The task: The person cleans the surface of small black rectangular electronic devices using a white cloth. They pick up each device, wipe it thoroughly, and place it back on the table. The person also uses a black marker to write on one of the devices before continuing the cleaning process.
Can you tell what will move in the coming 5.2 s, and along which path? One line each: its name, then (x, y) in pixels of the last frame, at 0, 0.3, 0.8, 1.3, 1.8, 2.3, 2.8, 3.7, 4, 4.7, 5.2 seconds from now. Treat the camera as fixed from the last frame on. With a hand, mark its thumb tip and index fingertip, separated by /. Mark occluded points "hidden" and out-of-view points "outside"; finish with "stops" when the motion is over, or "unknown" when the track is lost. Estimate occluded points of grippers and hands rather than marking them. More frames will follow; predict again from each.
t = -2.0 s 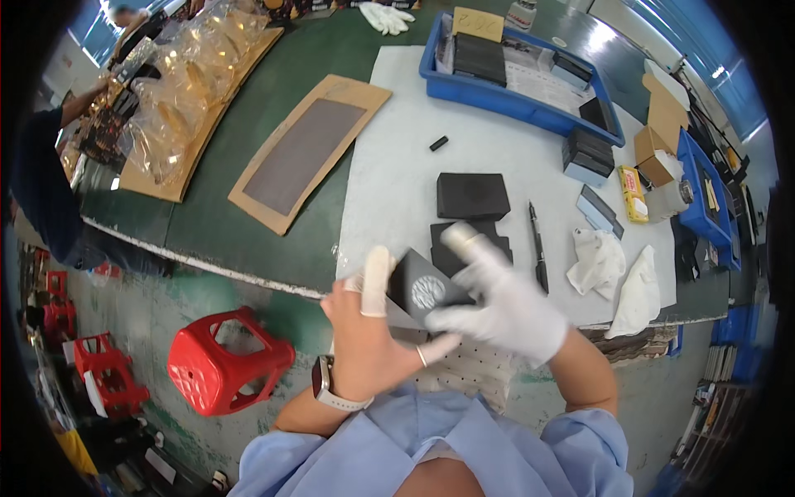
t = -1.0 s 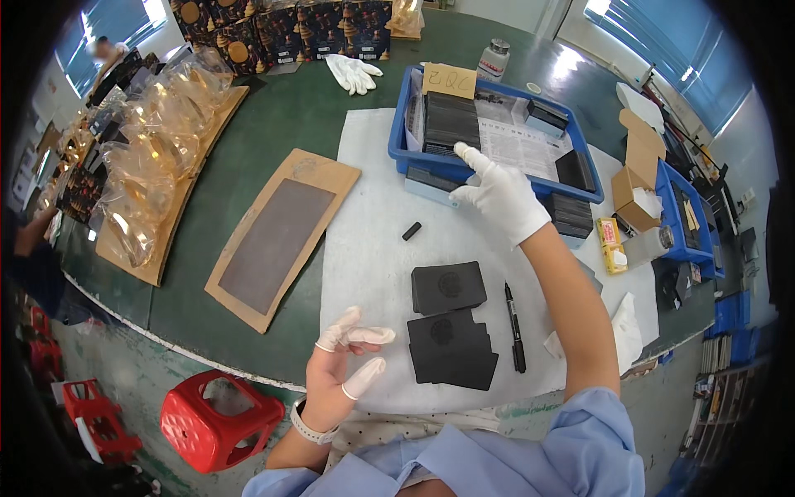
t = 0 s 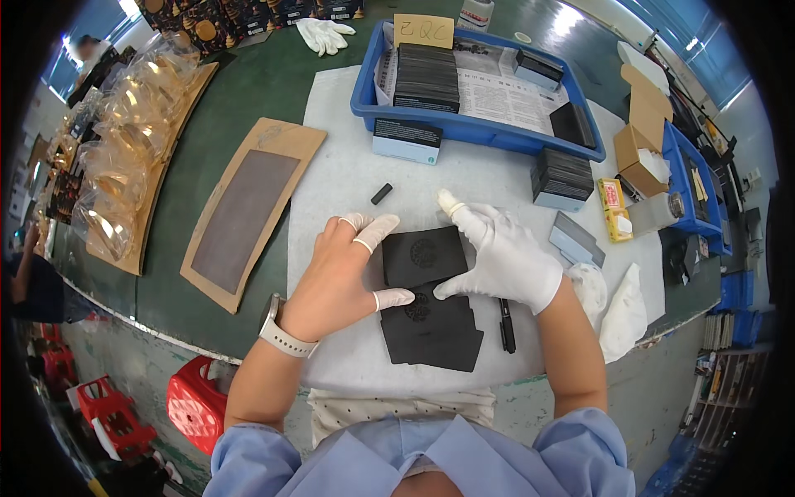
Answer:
black card with light blue back: (424, 255) (424, 255) (424, 255) (424, 255) (439, 264) (436, 275) (438, 245) (442, 299) (445, 282) (444, 292) (448, 314)
left hand: (402, 299)/(394, 222) (400, 298)/(393, 225) (398, 297)/(391, 224) (400, 296)/(393, 236) (416, 310)/(407, 250) (416, 315)/(411, 254) (420, 288)/(379, 205) (441, 354)/(426, 252) (444, 343)/(404, 221) (437, 340)/(434, 266) (434, 359)/(448, 283)
right hand: (449, 293)/(447, 194) (449, 294)/(449, 191) (448, 292)/(449, 187) (441, 292)/(461, 177) (522, 184)/(518, 173) (454, 235)/(463, 191) (472, 223)/(467, 189) (486, 196)/(494, 166) (460, 224)/(458, 197) (452, 244)/(469, 190) (477, 237)/(469, 208)

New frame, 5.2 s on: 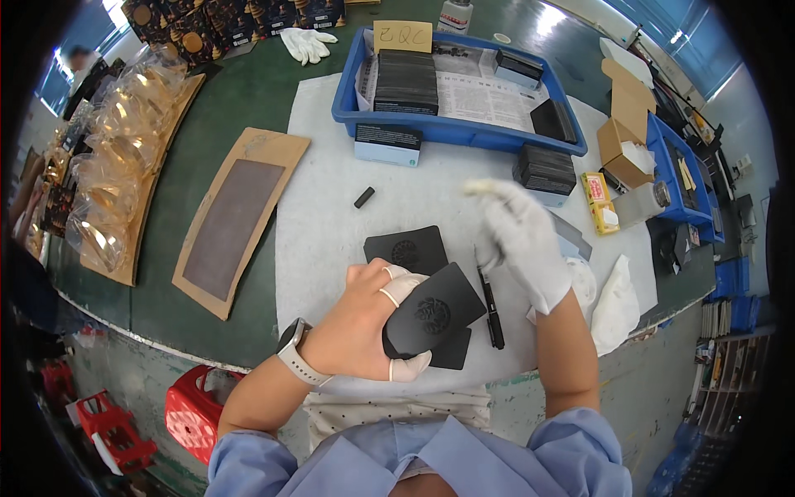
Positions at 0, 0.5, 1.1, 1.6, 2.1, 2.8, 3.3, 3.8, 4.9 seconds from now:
black card with light blue back: (434, 312) (413, 236) (427, 288) (434, 320) (369, 334) (330, 348) stops
black marker: (489, 306) (489, 306) (489, 306) (489, 306) (489, 306) (524, 352) (391, 406) (412, 406) (336, 371)
left hand: (423, 358)/(433, 281) (428, 306)/(382, 258) (433, 338)/(423, 252) (433, 362)/(435, 283) (368, 375)/(332, 322) (330, 392)/(267, 336) (327, 393)/(238, 337) (322, 394)/(231, 336) (322, 386)/(232, 331)
right hand: (459, 235)/(451, 207) (446, 227)/(459, 184) (467, 219)/(475, 172) (428, 272)/(414, 242) (511, 226)/(507, 191) (539, 297)/(519, 281) (389, 388)/(374, 375) (394, 398)/(383, 395) (325, 361)/(317, 338)

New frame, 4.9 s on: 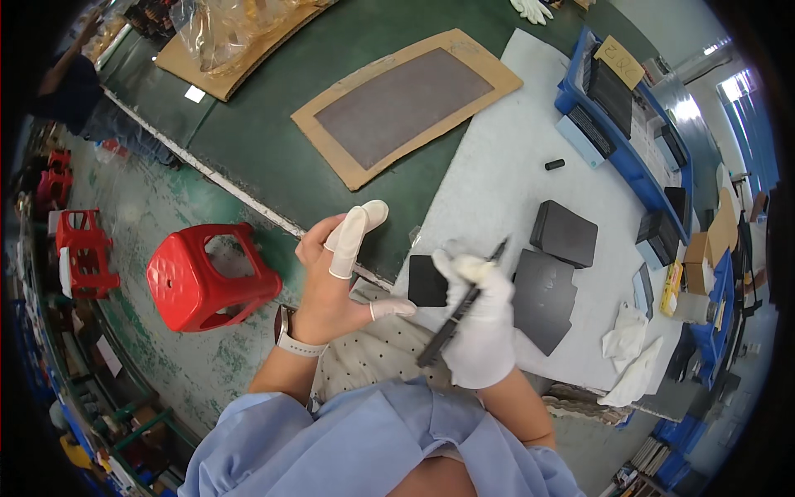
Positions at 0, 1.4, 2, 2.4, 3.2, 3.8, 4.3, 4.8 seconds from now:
black marker: (462, 307) (514, 274) (516, 275) (510, 273) (517, 274) (497, 274) (505, 274) (505, 275)
left hand: (406, 314)/(356, 208) (416, 304)/(377, 209) (416, 304)/(380, 212) (420, 309)/(378, 210) (417, 309)/(380, 213) stops
right hand: (441, 290)/(447, 263) (452, 267)/(471, 258) (457, 266)/(476, 257) (454, 267)/(473, 257) (464, 260)/(484, 255) (433, 266)/(454, 254) stops

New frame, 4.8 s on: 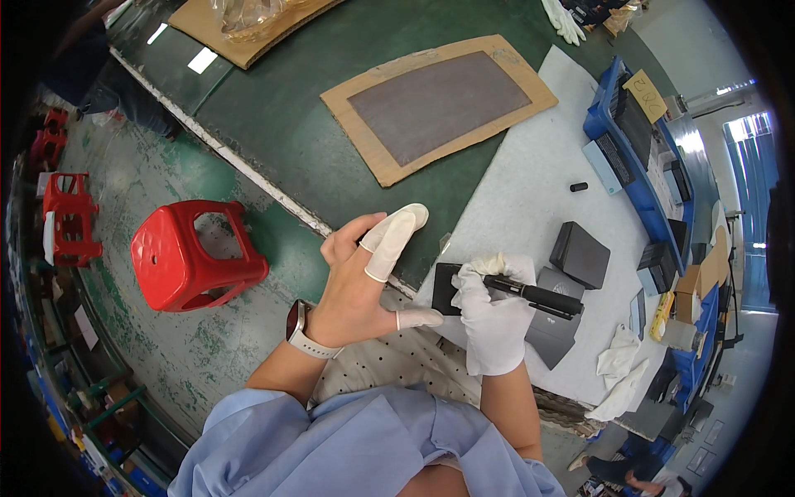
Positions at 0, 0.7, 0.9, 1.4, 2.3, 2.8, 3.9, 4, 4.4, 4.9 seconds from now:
black card with light blue back: (447, 288) (447, 288) (447, 288) (462, 291) (467, 313) (501, 370) (509, 357) (512, 371) (516, 345) (508, 339)
black marker: (528, 292) (531, 303) (538, 258) (528, 207) (522, 230) stops
right hand: (454, 275)/(476, 267) (484, 275)/(499, 264) (539, 259)/(532, 222) (542, 218)/(528, 183) (557, 334)/(603, 290) (529, 328)/(555, 279) (551, 335)/(569, 288) (530, 344)/(541, 290) (547, 320)/(557, 274) (534, 317)/(544, 270)

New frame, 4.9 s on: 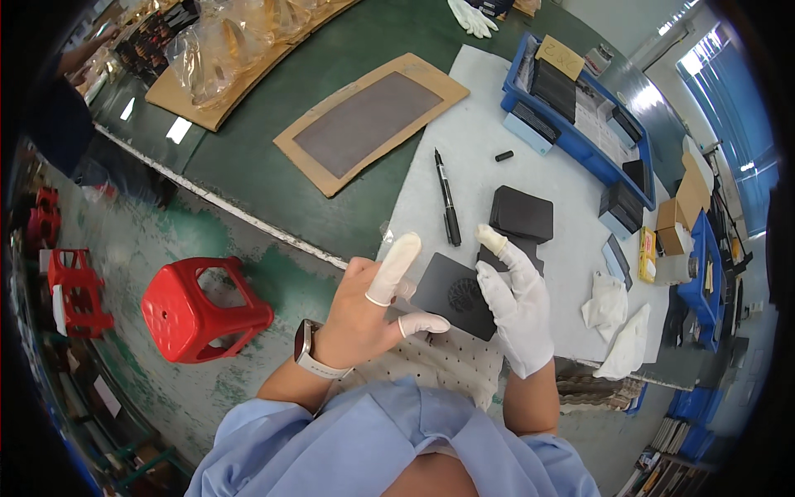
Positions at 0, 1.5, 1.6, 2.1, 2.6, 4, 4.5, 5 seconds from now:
black card with light blue back: (455, 296) (365, 115) (322, 135) (408, 81) (419, 158) (426, 263) (437, 303) (439, 301)
left hand: (442, 336)/(410, 234) (382, 237)/(363, 207) (378, 237)/(360, 210) (376, 245)/(356, 210) (430, 229)/(446, 241) (451, 317)/(399, 214) (441, 360)/(426, 257) (448, 355)/(423, 254)
right hand: (478, 274)/(480, 232) (385, 114)/(364, 73) (357, 128)/(330, 89) (421, 93)/(418, 52) (433, 137)/(455, 104) (442, 276)/(457, 220) (504, 175)/(519, 137) (457, 229)/(460, 196)

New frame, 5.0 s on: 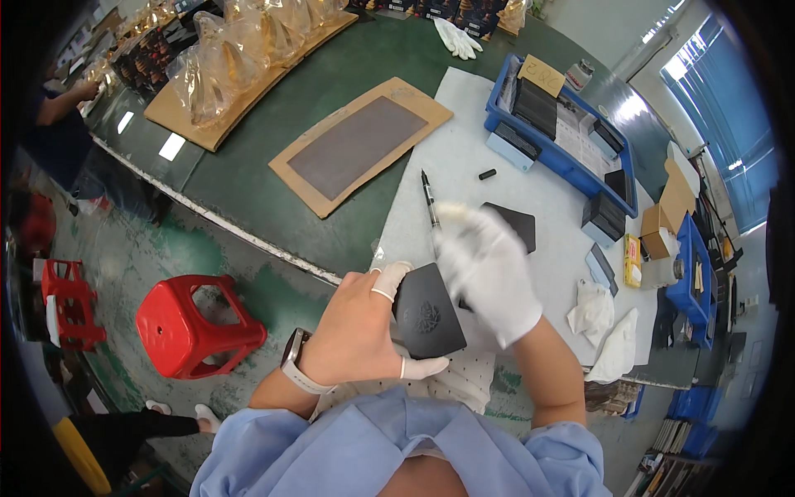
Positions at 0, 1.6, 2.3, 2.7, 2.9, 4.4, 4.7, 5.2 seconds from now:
black card with light blue back: (427, 312) (424, 280) (433, 293) (431, 283) (440, 257) (465, 305) (472, 290) (467, 300)
left hand: (438, 362)/(412, 269) (425, 322)/(410, 260) (426, 338)/(422, 278) (440, 343)/(404, 241) (444, 325)/(407, 231) (441, 344)/(446, 256) (434, 335)/(414, 243) (434, 334)/(434, 262)
right hand: (442, 244)/(445, 214) (531, 205)/(516, 185) (526, 219)/(523, 192) (468, 289)/(453, 253) (440, 290)/(443, 252) (482, 266)/(477, 232) (504, 247)/(500, 218) (495, 249)/(488, 220)

